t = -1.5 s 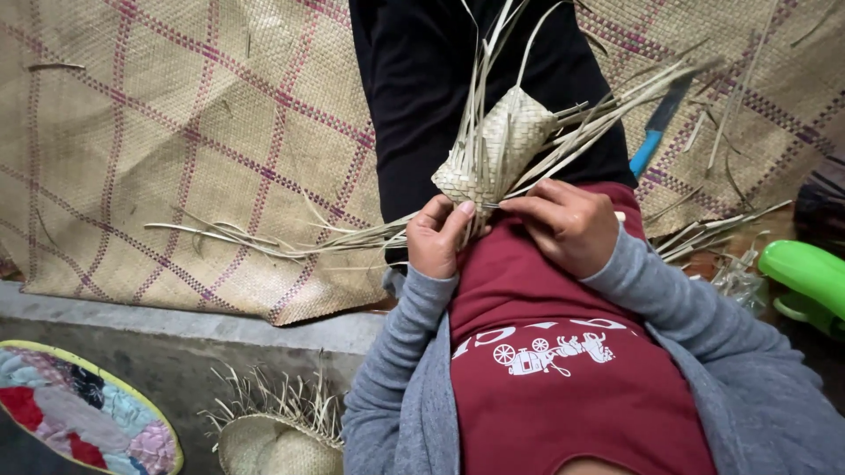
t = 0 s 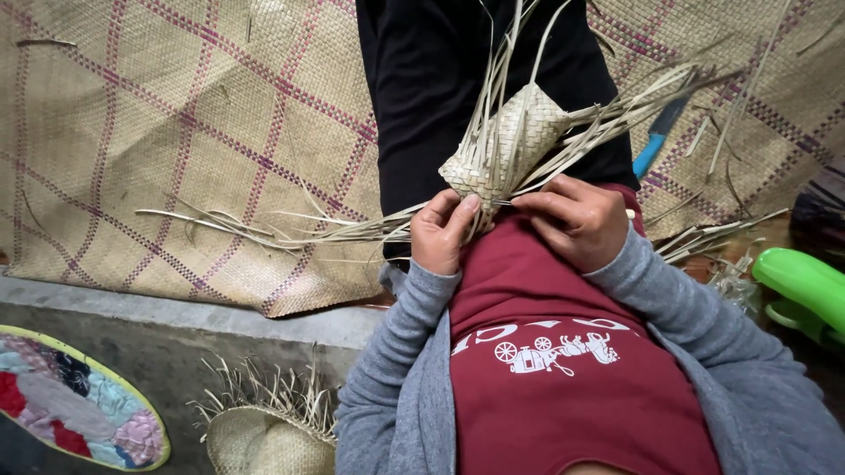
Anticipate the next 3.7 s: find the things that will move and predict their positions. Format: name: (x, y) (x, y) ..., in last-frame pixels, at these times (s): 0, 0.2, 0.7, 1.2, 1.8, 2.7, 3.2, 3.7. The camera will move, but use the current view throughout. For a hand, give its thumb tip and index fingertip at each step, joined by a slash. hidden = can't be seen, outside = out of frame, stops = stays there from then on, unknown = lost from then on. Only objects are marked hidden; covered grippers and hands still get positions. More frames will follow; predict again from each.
right hand: (531, 209)/(516, 207) (531, 208)/(516, 207) (521, 207)/(510, 206) (523, 200)/(508, 201) (522, 204)/(510, 205) (519, 204)/(508, 203) (524, 209)/(510, 210) (515, 199)/(505, 205)

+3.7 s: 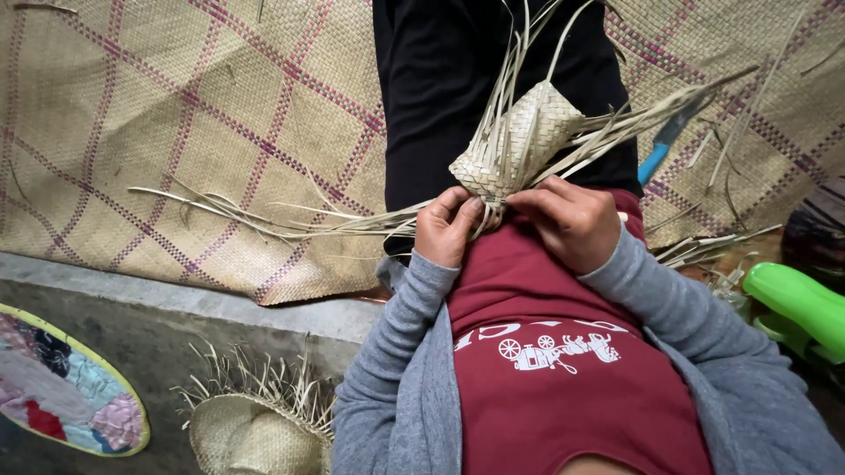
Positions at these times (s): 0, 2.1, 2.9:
woven straw piece with loose strands: (515, 145) (516, 158) (533, 146)
knife with blue handle: (667, 136) (667, 136) outside
left hand: (479, 199)/(481, 201) (419, 210)/(423, 210) (482, 188)/(486, 182)
right hand: (522, 198)/(511, 204) (757, 108)/(765, 112) outside

